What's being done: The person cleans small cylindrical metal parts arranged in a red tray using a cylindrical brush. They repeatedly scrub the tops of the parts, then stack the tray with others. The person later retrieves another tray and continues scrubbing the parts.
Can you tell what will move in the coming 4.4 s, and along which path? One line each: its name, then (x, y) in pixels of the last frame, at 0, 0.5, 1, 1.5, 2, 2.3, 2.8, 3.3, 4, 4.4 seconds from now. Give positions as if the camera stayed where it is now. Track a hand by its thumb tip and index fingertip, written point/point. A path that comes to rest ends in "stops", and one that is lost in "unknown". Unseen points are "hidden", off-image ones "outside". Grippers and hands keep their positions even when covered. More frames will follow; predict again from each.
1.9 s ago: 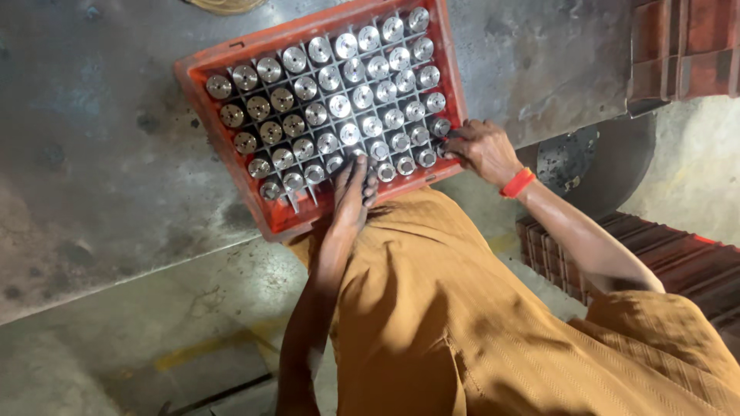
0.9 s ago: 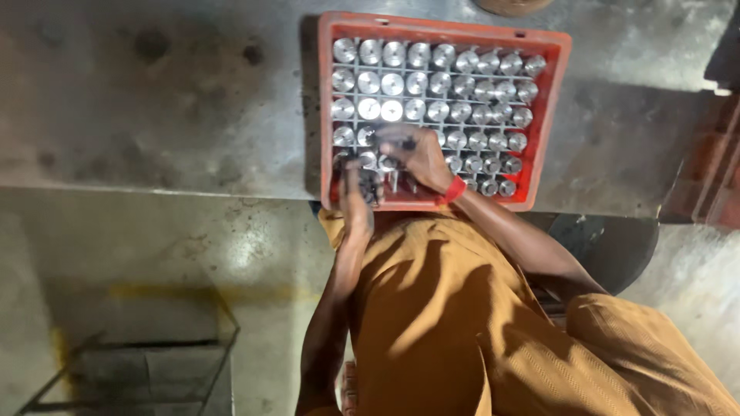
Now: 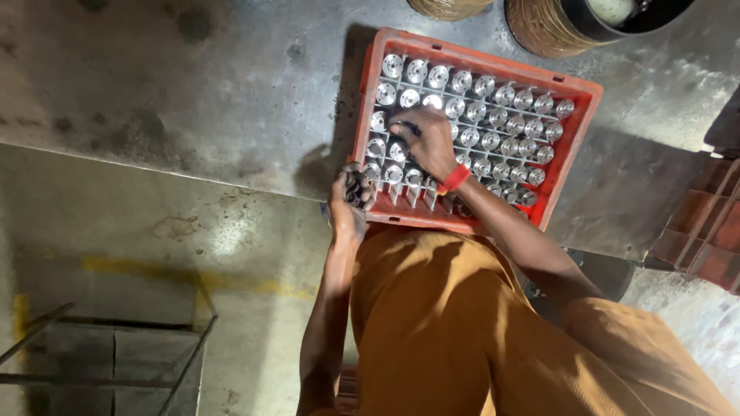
handful of small dark metal pieces: (355, 188) (365, 178) (356, 187) (368, 178) (374, 186) (391, 200) (377, 195) (384, 195) (377, 184) (379, 193)
left hand: (342, 171)/(356, 168) (366, 162)/(366, 149) (347, 165)/(358, 162) (362, 162)/(370, 150) (369, 166)/(375, 153) (386, 178)/(385, 165) (375, 175)/(382, 166) (376, 177)/(383, 172) (384, 175)/(383, 162) (375, 168)/(384, 166)
right hand: (390, 129)/(390, 123) (381, 165)/(378, 154) (389, 91)/(390, 87) (401, 101)/(406, 95) (397, 95)/(395, 86) (403, 182)/(399, 173) (398, 146)/(397, 139) (398, 120)/(403, 116) (410, 112)/(412, 106) (408, 96)/(412, 93)

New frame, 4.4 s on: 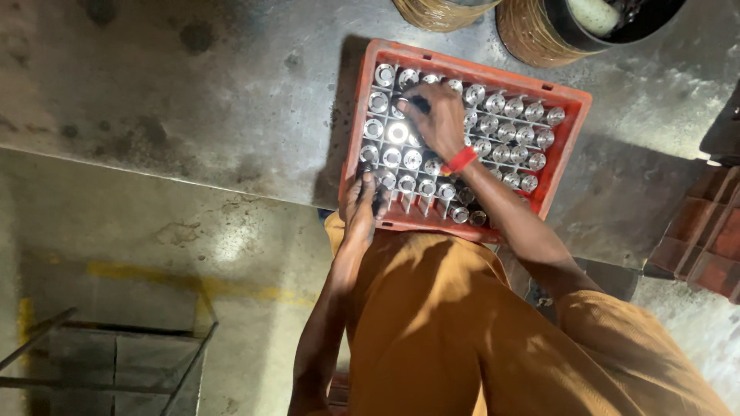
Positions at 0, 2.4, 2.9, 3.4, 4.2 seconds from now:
handful of small dark metal pieces: (376, 199) (359, 202) (369, 196) (378, 191) (362, 195)
left hand: (372, 174)/(381, 173) (359, 184)/(364, 180) (384, 170)/(406, 164) (371, 174)/(384, 174) (348, 177)/(361, 182)
right hand: (404, 105)/(408, 101) (582, 8)/(583, 3) (389, 190)/(386, 186) (424, 152)/(417, 144) (393, 150)/(398, 146)

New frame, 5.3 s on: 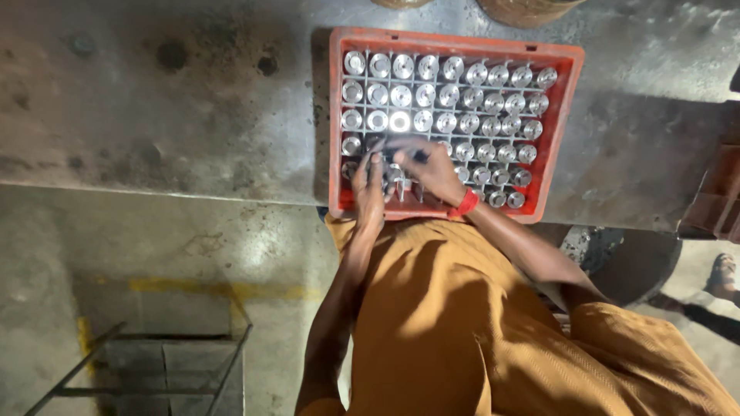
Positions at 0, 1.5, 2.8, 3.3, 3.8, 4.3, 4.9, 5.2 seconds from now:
handful of small dark metal pieces: (383, 179) (369, 189) (393, 190) (378, 192) (389, 182) (379, 189) (392, 183) (388, 188)
left hand: (377, 158)/(385, 146) (356, 163)/(370, 173) (394, 172)/(397, 164) (368, 169)/(379, 175) (386, 167)/(390, 167) (373, 168)/(379, 170) (382, 164)/(391, 160) (376, 169)/(386, 167)
right hand: (395, 155)/(391, 143) (401, 57)/(405, 53) (408, 182)/(401, 168) (417, 112)/(420, 109) (401, 179)/(397, 163) (417, 81)/(422, 76) (402, 197)/(399, 173) (400, 200)/(396, 187)

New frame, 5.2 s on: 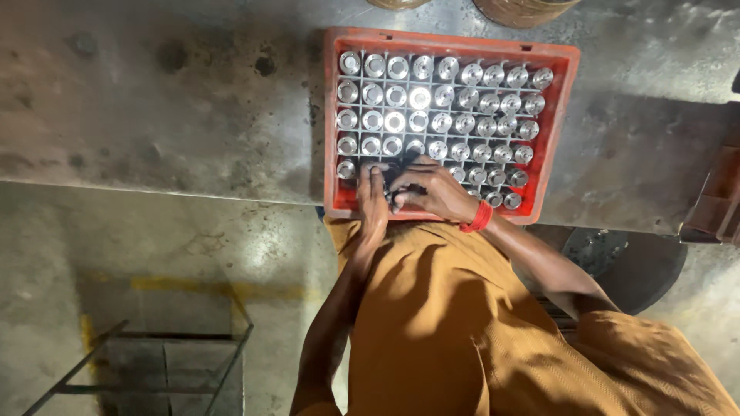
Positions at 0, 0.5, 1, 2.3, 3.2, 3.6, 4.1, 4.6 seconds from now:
handful of small dark metal pieces: (386, 188) (387, 186) (376, 187) (402, 182) (405, 177) (392, 183) (399, 180) (379, 175)
left hand: (375, 169)/(384, 168) (372, 168)/(382, 167) (369, 170)/(378, 172) (403, 167)/(408, 157) (409, 163)/(413, 149) (387, 159)/(396, 159) (395, 156)/(405, 154) (381, 159)/(386, 158)
right hand: (397, 200)/(394, 187) (398, 192)/(398, 182) (424, 69)/(426, 67) (422, 169)/(419, 154) (421, 161)/(417, 150) (436, 91)/(443, 86) (421, 144)/(419, 135) (454, 60)/(457, 55)

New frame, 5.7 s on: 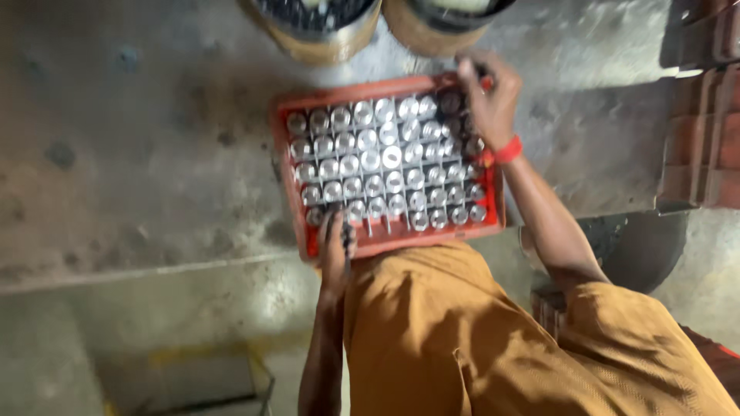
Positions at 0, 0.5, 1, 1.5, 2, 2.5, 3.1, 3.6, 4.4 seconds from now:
handful of small dark metal pieces: (345, 235) (335, 233) (344, 228) (354, 217) (365, 207) (379, 219) (368, 216) (334, 252) (329, 252)
left hand: (337, 215)/(346, 210) (323, 213)/(331, 218) (336, 202)/(346, 199) (374, 180)/(391, 174) (348, 194)/(364, 199) (364, 196)/(384, 206) (361, 200)/(369, 203) (323, 236)/(333, 241) (318, 236)/(327, 242)

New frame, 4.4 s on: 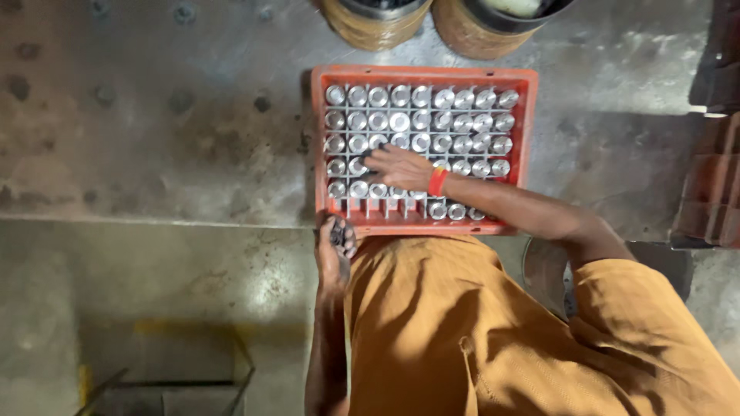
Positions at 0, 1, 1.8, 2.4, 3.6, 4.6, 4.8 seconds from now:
handful of small dark metal pieces: (339, 235) (354, 235) (363, 257) (365, 233) (414, 214) (419, 207) (427, 204)
left hand: (330, 217)/(338, 225) (347, 217)/(360, 213) (362, 235)/(373, 238) (369, 211)/(375, 211) (415, 194)/(427, 190) (423, 194)/(418, 175) (439, 201)/(429, 181)
right hand: (384, 175)/(362, 176) (441, 125)/(442, 120) (471, 211)/(477, 204) (462, 177)/(465, 163) (452, 172)/(452, 160) (455, 174)/(450, 166) (442, 199)/(434, 192)

